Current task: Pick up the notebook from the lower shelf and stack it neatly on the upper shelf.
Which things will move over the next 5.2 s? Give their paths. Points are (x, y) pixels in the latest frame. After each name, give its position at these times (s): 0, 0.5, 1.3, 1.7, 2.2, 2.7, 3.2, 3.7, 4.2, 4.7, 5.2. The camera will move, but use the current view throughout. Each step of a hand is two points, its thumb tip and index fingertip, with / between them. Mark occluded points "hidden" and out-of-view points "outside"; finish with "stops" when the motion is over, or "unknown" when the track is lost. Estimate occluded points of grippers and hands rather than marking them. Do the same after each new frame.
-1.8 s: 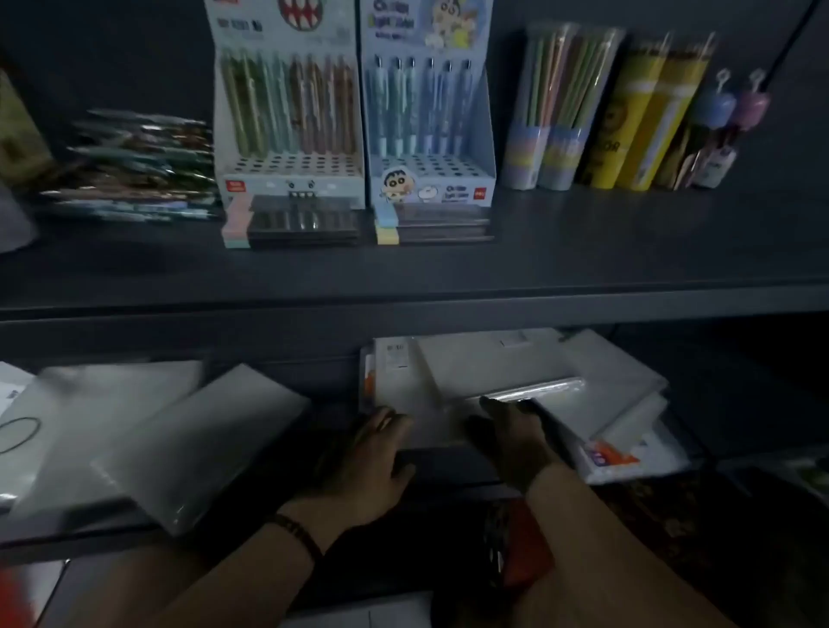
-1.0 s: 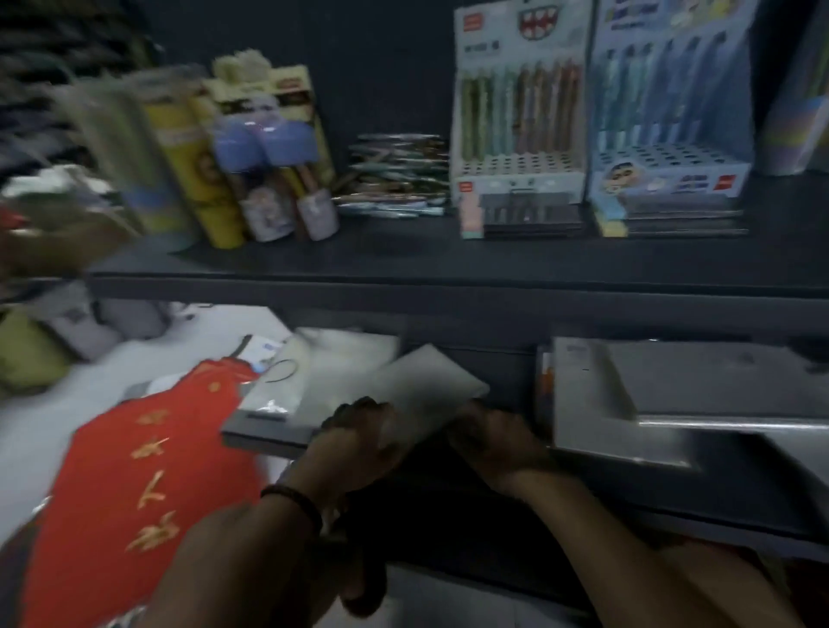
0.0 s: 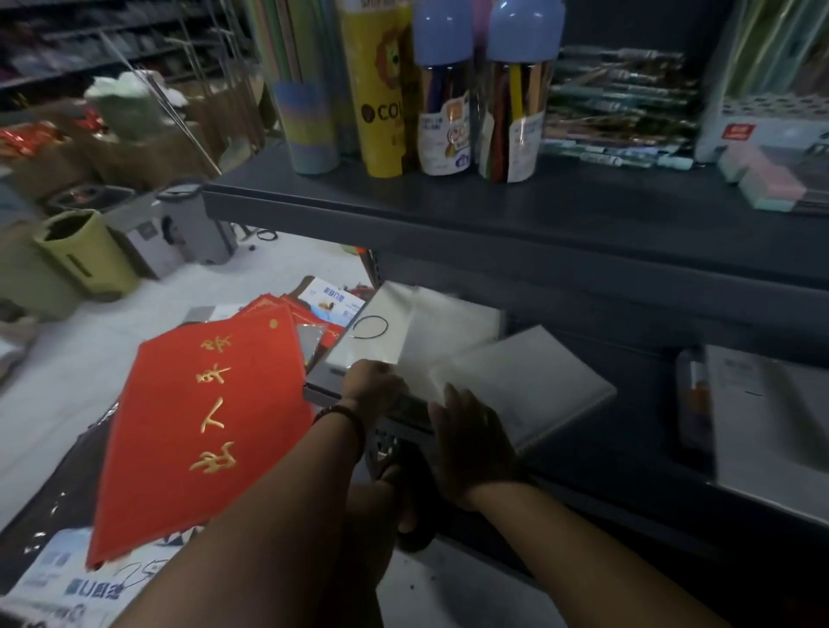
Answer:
white plastic-wrapped notebook: (444, 343) (391, 340) (385, 325) (390, 330) (390, 330) (390, 330) (390, 330) (390, 330) hidden hidden hidden
white plastic-wrapped notebook: (528, 386) (543, 389) (545, 388) (545, 388) (545, 388) (543, 391) (512, 367) (418, 333) (395, 333) (395, 329) (377, 320)
left hand: (404, 393)/(400, 395) (328, 347)/(332, 340) (368, 390)/(360, 380) (371, 375)/(364, 372) (495, 434)/(468, 394) (481, 415)/(469, 395) (450, 372)/(457, 359) (357, 344)/(360, 331) (357, 384)/(350, 362) (373, 392)/(352, 373) (458, 378)/(458, 364)
right hand: (435, 466)/(439, 408) (442, 455)/(461, 425) (411, 391)/(413, 358) (432, 413)/(433, 370) (523, 479)/(532, 423) (531, 490)/(538, 440) (535, 459)/(541, 441) (443, 406)/(450, 376) (402, 392)/(408, 383) (410, 381)/(412, 375) (515, 389)/(514, 372)

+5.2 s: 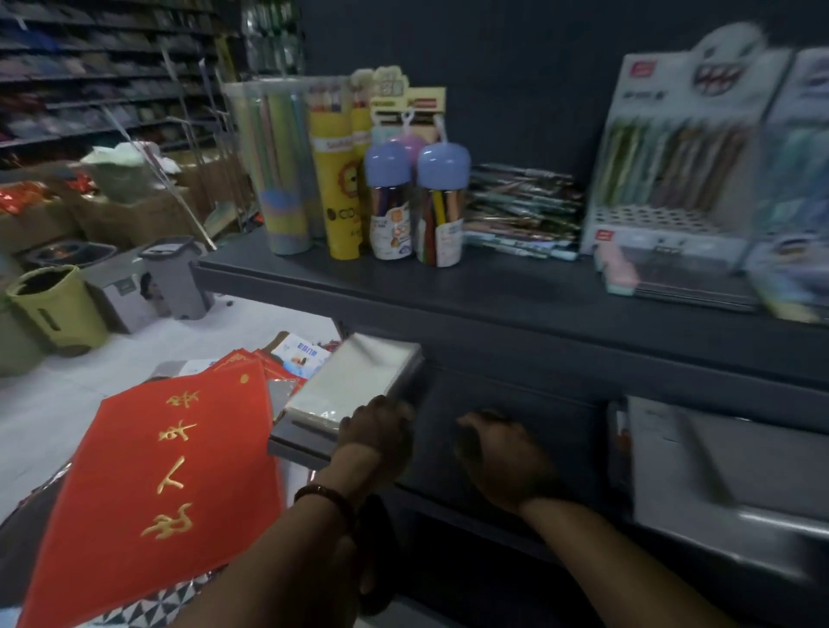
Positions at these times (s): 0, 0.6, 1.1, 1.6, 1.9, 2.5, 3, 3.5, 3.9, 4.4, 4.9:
white plastic-wrapped notebook: (767, 469) (767, 469) (766, 473) (785, 487) (787, 492) (639, 447) (423, 391) (359, 374) (354, 378) stops
left hand: (409, 427)/(411, 414) (778, 539)/(783, 524) (759, 541)/(785, 515) outside outside (605, 462)/(610, 457) (387, 420)/(385, 414) (315, 401)/(309, 407) (320, 418)/(315, 424) (317, 419)/(317, 415) (527, 457)/(533, 454)
right hand: (456, 435)/(458, 421) outside (811, 558)/outside outside outside (740, 507)/(756, 502) (454, 443)/(459, 427) (369, 411)/(373, 408) (349, 413)/(376, 407) (381, 422)/(402, 400) (570, 471)/(581, 473)

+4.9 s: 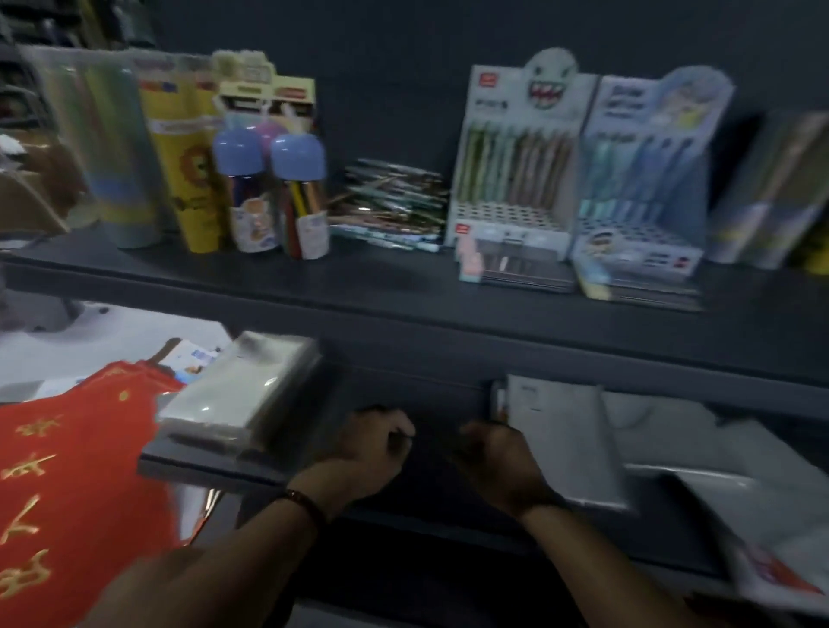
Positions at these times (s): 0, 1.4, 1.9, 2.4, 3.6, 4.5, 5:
white plastic-wrapped notebook with label: (565, 438) (573, 442) (520, 424) (320, 391) (242, 373) (231, 374) (231, 374)
left hand: (406, 440)/(412, 436) (596, 512)/(575, 482) (529, 474)/(516, 454) (297, 468)/(319, 432) (211, 418)/(236, 397) (505, 437)/(515, 427) (627, 473)/(629, 459)
right hand: (444, 447)/(457, 448) (619, 490)/(609, 498) (571, 475)/(569, 472) (352, 451)/(355, 449) (250, 425)/(241, 433) (551, 460)/(550, 457) unknown

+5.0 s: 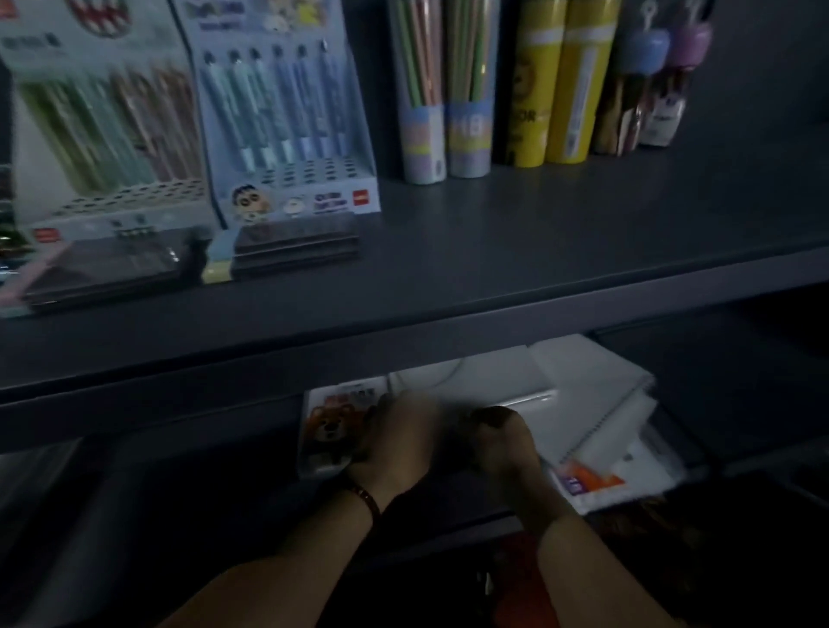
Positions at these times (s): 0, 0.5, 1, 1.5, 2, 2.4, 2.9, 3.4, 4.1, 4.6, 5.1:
white wrapped notebook with curved black mark: (473, 382) (472, 387) (476, 393) (370, 421) (89, 493) outside outside outside outside stops
white spiral notebook: (589, 391) (589, 391) (589, 391) (589, 391) (589, 391) (589, 391) (589, 391) (589, 391) (589, 391) (589, 391) (561, 385)
left hand: (434, 439)/(435, 422) (436, 427)/(442, 420) (439, 448)/(452, 422) (294, 456)/(336, 441) outside/(12, 567) outside outside outside (152, 524)/(168, 499) (470, 484)/(476, 453) (512, 448)/(545, 429)

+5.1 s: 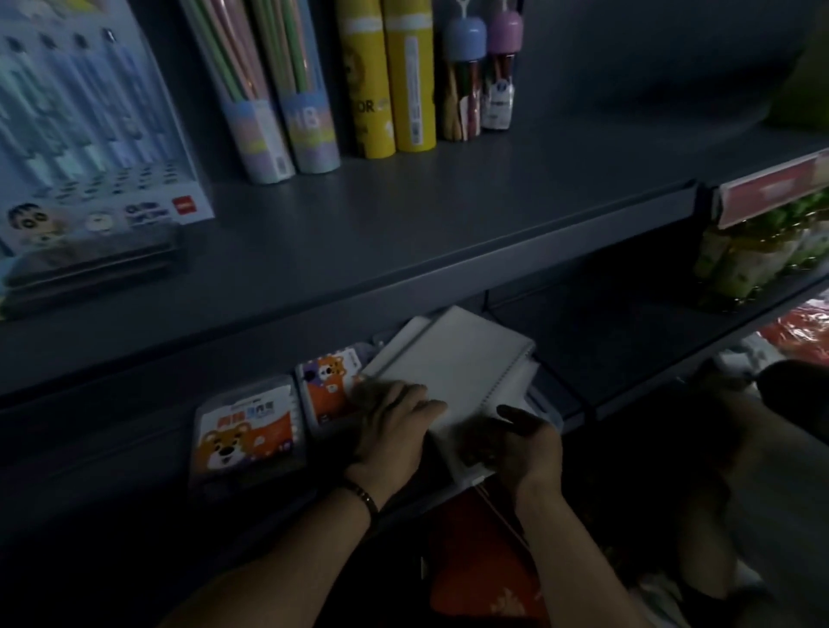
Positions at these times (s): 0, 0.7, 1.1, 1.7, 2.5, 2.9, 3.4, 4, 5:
white spiral notebook: (453, 365) (448, 389) (352, 423) outside outside outside outside stops
white spiral notebook: (516, 386) (516, 386) (516, 386) (516, 386) (516, 386) (516, 386) (516, 386) (516, 386) (460, 359)
left hand: (410, 435)/(440, 409) (417, 461)/(448, 439) (266, 461)/(263, 426) outside outside outside outside (208, 526)/(220, 520) (452, 388)/(457, 385)
right hand: (500, 423)/(496, 423) (478, 434)/(488, 417) (391, 437)/(399, 409) outside/(1, 495) outside outside outside (295, 457)/(285, 460) (455, 438)/(469, 419)

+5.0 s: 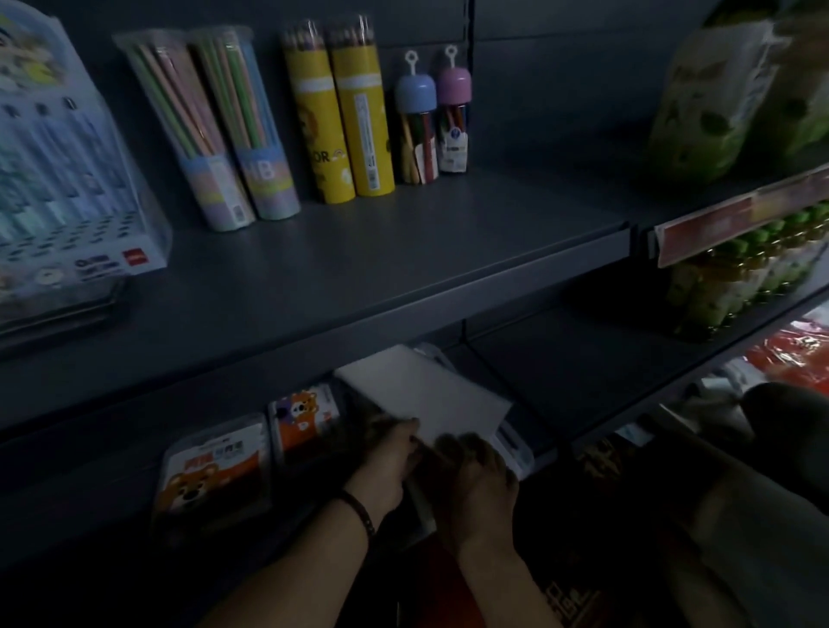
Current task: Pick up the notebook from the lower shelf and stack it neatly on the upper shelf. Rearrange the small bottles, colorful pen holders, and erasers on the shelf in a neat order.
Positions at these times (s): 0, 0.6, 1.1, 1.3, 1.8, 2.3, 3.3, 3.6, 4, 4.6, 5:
white spiral notebook: (425, 395) (392, 427) (225, 506) (68, 580) outside outside hidden hidden hidden hidden hidden
left hand: (419, 425)/(423, 422) (347, 467)/(329, 426) (151, 570)/(146, 494) outside/(6, 560) outside outside outside outside unknown
right hand: (421, 478)/(438, 456) (474, 445)/(491, 416) (309, 511)/(306, 500) (180, 554)/(162, 554) outside outside outside outside unknown

